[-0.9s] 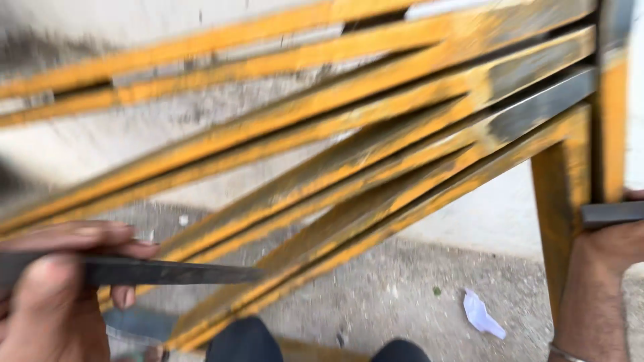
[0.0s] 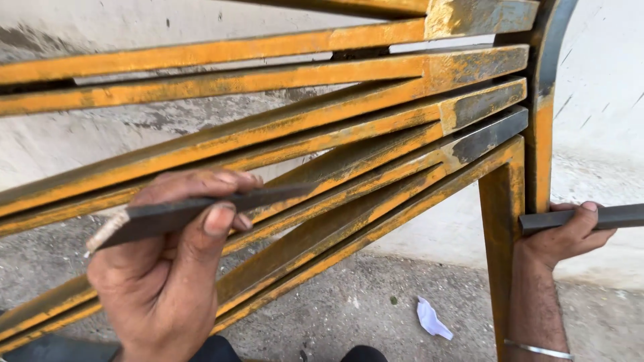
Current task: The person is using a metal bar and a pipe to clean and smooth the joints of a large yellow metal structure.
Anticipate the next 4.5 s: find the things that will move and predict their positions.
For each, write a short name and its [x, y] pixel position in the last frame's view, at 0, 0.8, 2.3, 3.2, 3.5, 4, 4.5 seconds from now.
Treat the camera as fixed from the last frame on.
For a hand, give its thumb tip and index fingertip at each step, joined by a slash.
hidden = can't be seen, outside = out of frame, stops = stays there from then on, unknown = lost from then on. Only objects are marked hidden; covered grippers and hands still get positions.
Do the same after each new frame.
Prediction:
flat dark metal chisel bar: [191, 212] [321, 186] [361, 223] [293, 230] [294, 236] [256, 259] [275, 245]
dark square metal pipe: [594, 218] [610, 205] [608, 215] [538, 219] [540, 219] [557, 222] [564, 215]
left hand: [232, 214]/[231, 197] [340, 205]/[339, 186] [370, 272]/[373, 247] [278, 263]/[277, 235] [279, 268]/[277, 236] [242, 287]/[242, 254] [255, 271]/[258, 242]
right hand: [586, 208]/[608, 202] [596, 196]/[614, 194] [597, 204]/[605, 198] [560, 216]/[538, 215] [563, 215]/[541, 214] [575, 216]/[566, 215] [577, 209]/[590, 204]

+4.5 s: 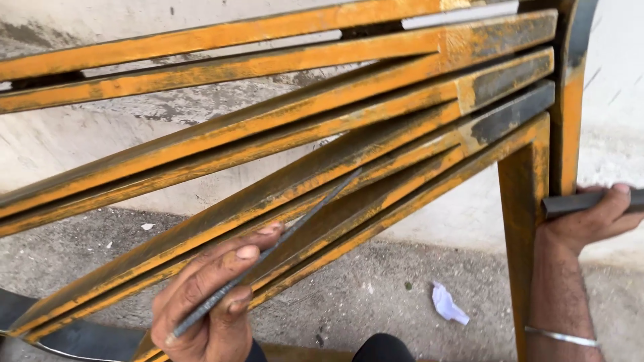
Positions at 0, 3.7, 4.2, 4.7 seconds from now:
flat dark metal chisel bar: [267, 253] [364, 207] [322, 200] [307, 208]
dark square metal pipe: [604, 201] hidden [536, 242] [417, 350]
left hand: [244, 283]/[248, 251] [377, 254]/[371, 224] [335, 214]/[337, 194] [330, 214]/[321, 187]

